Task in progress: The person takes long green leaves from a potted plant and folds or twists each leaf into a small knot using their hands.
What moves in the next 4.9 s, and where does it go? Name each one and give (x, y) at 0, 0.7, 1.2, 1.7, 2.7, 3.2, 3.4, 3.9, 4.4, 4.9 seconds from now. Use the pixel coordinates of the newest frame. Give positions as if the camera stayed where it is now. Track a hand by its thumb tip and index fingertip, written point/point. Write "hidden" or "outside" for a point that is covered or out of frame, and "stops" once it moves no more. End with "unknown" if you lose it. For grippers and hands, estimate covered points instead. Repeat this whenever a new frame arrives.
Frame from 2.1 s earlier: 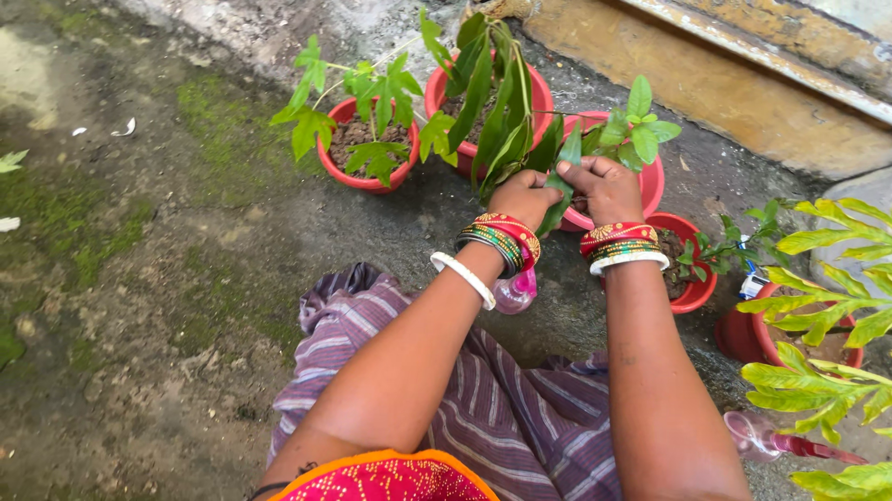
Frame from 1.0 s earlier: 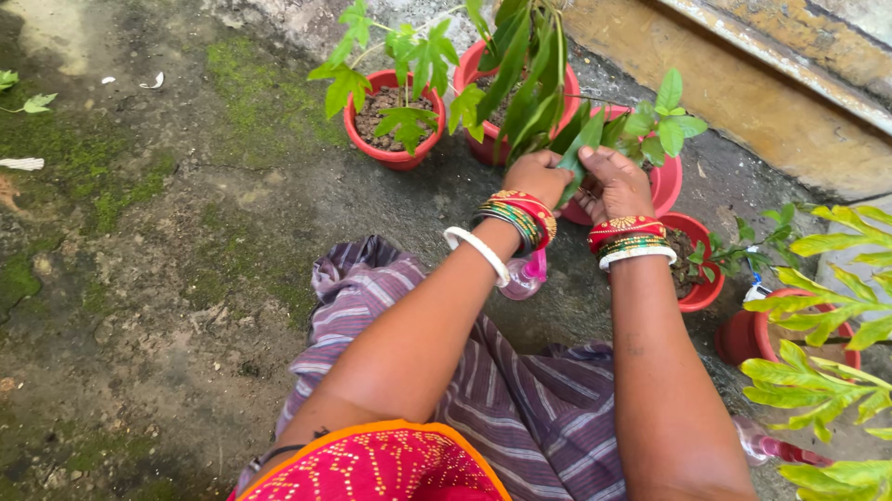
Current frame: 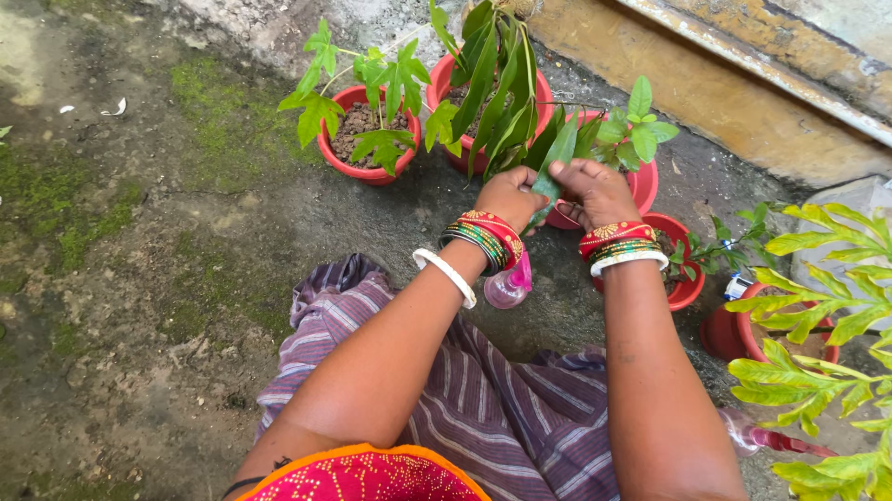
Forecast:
right hand: (556, 164)/(560, 170) (561, 172)/(556, 175) (570, 165)/(571, 174) (563, 164)/(564, 166) (573, 148)/(565, 171) (562, 154)/(564, 168) (569, 147)/(563, 169) (558, 162)/(558, 171) stops

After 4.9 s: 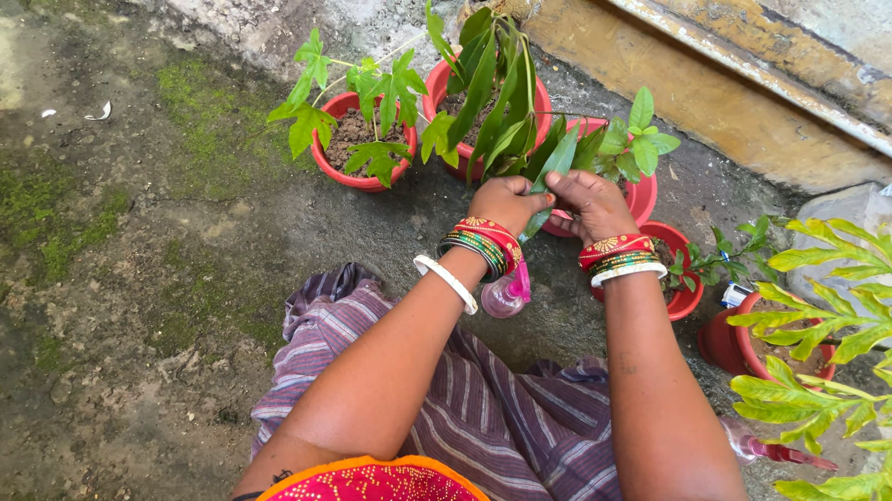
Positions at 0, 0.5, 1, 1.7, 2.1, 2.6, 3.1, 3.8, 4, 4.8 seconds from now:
plant stem with long green leaves: (537, 145) (546, 141) (553, 137) (557, 130) (558, 124) (559, 123) (559, 120) (510, 109) (525, 108) (545, 115)
left hand: (551, 199)/(536, 199) (550, 203)/(542, 207) (552, 202)/(549, 209) (548, 200)/(548, 192) (550, 201)/(551, 183) (554, 203)/(559, 177) (549, 209)/(553, 205) (522, 161)/(513, 176) (532, 175)/(530, 170) (540, 191)/(538, 185)
right hand: (554, 175)/(554, 184) (575, 158)/(563, 177) (577, 160)/(564, 176) (569, 164)/(561, 179) (566, 167)/(558, 179) (565, 168)/(550, 165) (582, 162)/(564, 165) (570, 139)/(576, 136) (515, 164)/(532, 148) (554, 149)/(543, 157)

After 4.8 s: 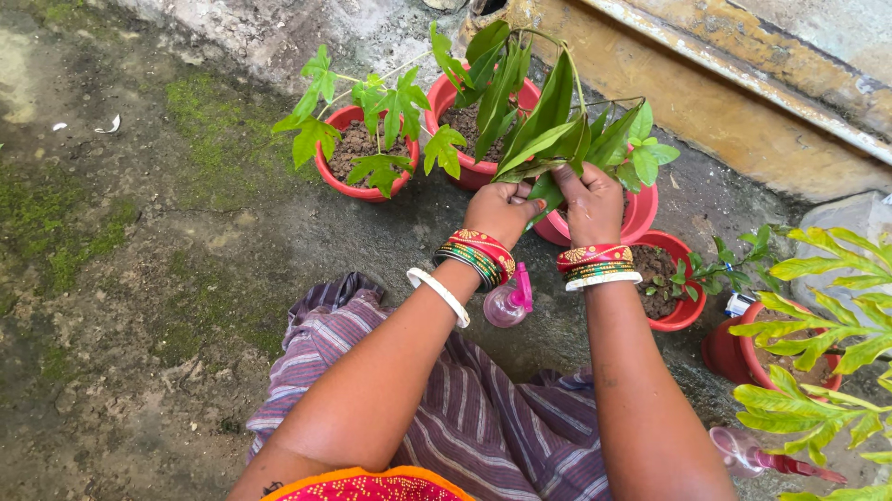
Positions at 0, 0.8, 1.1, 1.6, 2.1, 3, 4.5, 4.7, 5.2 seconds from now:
plant stem with long green leaves: (551, 128) (554, 133) (550, 132) (545, 130) (545, 129) (521, 123) (523, 118) (536, 128) (533, 124)
left hand: (545, 203)/(543, 197) (544, 189)/(540, 185) (536, 195)/(531, 191) (534, 179)/(538, 177) (534, 175)/(533, 176) (515, 163)/(495, 167) (488, 189)/(459, 166) (511, 181)/(473, 149) (510, 159)/(508, 161)
right hand: (559, 162)/(548, 169) (571, 161)/(569, 190) (540, 184)/(547, 165) (549, 187)/(550, 185) (539, 198)/(540, 199) (579, 177)/(587, 199) (512, 199)/(525, 187) (511, 195)/(539, 173) (540, 181)/(543, 187)

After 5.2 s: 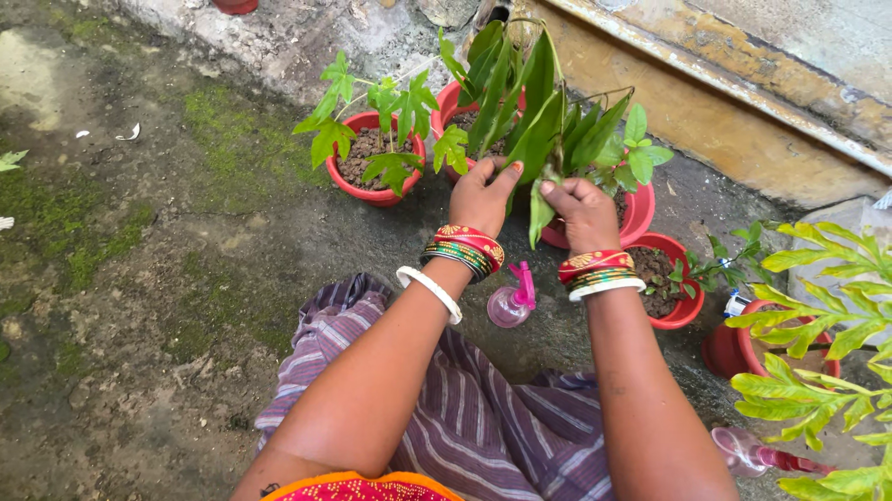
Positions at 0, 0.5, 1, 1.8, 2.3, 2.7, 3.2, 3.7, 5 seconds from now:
plant stem with long green leaves: (538, 131) (544, 129) (542, 127) (522, 128) (519, 127) (513, 126) (517, 126) (527, 125) (527, 126)
left hand: (517, 165)/(514, 167) (528, 185)/(504, 145) (531, 171)/(523, 167) (561, 178)/(542, 191) (543, 170)/(556, 173) (531, 163)/(537, 160) (532, 168)/(537, 167) (526, 157)/(517, 191) (520, 179)/(513, 163)
right hand: (546, 186)/(549, 192) (559, 191)/(552, 195) (557, 193)/(543, 200) (554, 212)/(565, 194) (573, 182)/(560, 188) (565, 209)/(559, 211) (542, 202)/(535, 200) (586, 204)/(585, 203) (585, 160)/(605, 155)

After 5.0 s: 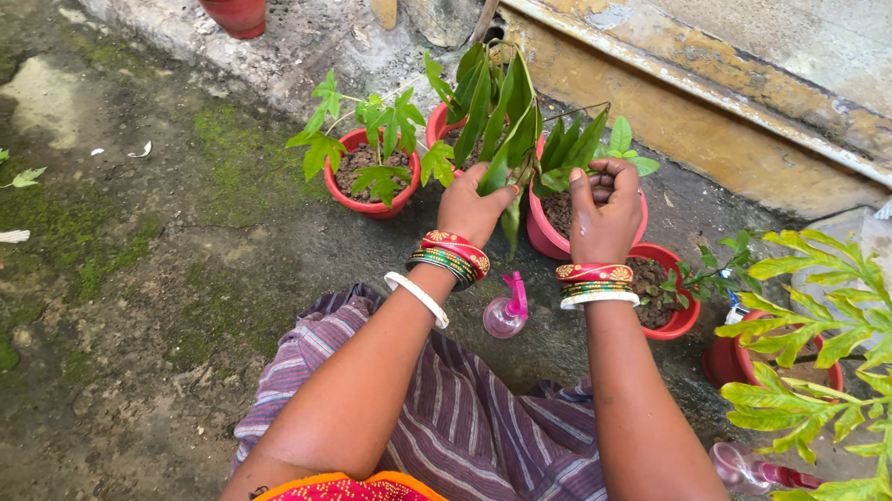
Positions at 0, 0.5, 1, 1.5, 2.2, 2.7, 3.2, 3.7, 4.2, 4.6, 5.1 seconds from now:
plant stem with long green leaves: (519, 139) (525, 143) (531, 148) (530, 144) (532, 131) (535, 128) (529, 140) (526, 140) (526, 140) (525, 140) (519, 140)
left hand: (513, 189)/(507, 175) (520, 192)/(515, 177) (533, 203)/(534, 198) (528, 208)/(529, 195) (524, 203)/(509, 197) (515, 214)/(513, 170) (522, 196)/(514, 190) (499, 172)/(497, 167) (512, 178)/(507, 181) (505, 168)/(507, 173) (490, 167)/(504, 166)
right hand: (575, 171)/(595, 166) (575, 161)/(568, 174) (545, 179)/(548, 182) (547, 184)/(539, 190) (556, 181)/(555, 193) (523, 178)/(534, 178) (539, 175)/(543, 178) (508, 207)/(519, 207) (513, 199)/(526, 204) (521, 190)/(528, 195) (545, 171)/(529, 175)

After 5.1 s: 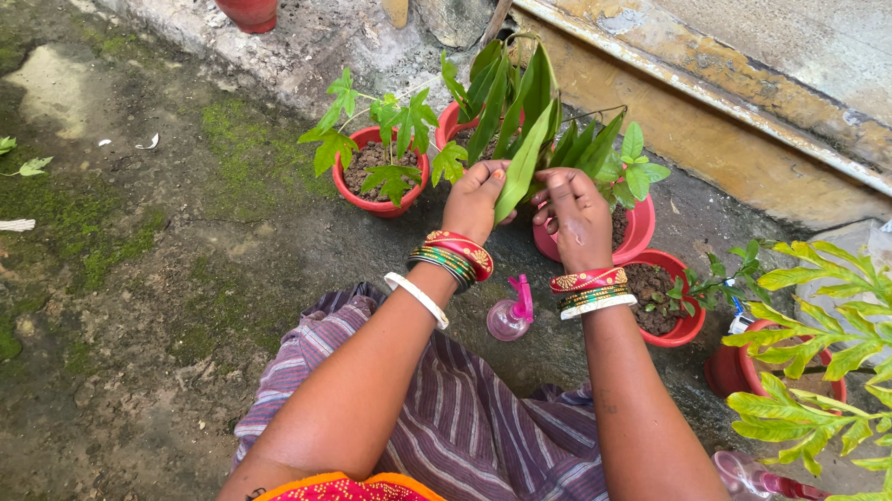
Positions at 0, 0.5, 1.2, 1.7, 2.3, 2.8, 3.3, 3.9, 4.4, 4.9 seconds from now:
plant stem with long green leaves: (530, 145) (527, 145) (524, 151) (527, 151) (530, 152) (560, 143) (548, 135) (526, 136) (535, 144) (541, 147)
left hand: (500, 171)/(514, 170) (509, 175)/(521, 180) (519, 184)/(529, 177) (518, 180)/(517, 175) (518, 175)/(524, 185) (511, 173)/(505, 160) (513, 168)/(510, 167) (509, 165)/(516, 157) (523, 168)/(523, 171) (528, 179)/(527, 170)
right hand: (556, 177)/(539, 180) (522, 199)/(531, 183) (530, 197)/(539, 186) (529, 190)/(534, 195) (544, 174)/(541, 195) (590, 180)/(577, 206) (588, 177)/(598, 175) (526, 175)/(541, 153) (544, 173)/(547, 174) (545, 165)/(552, 167)

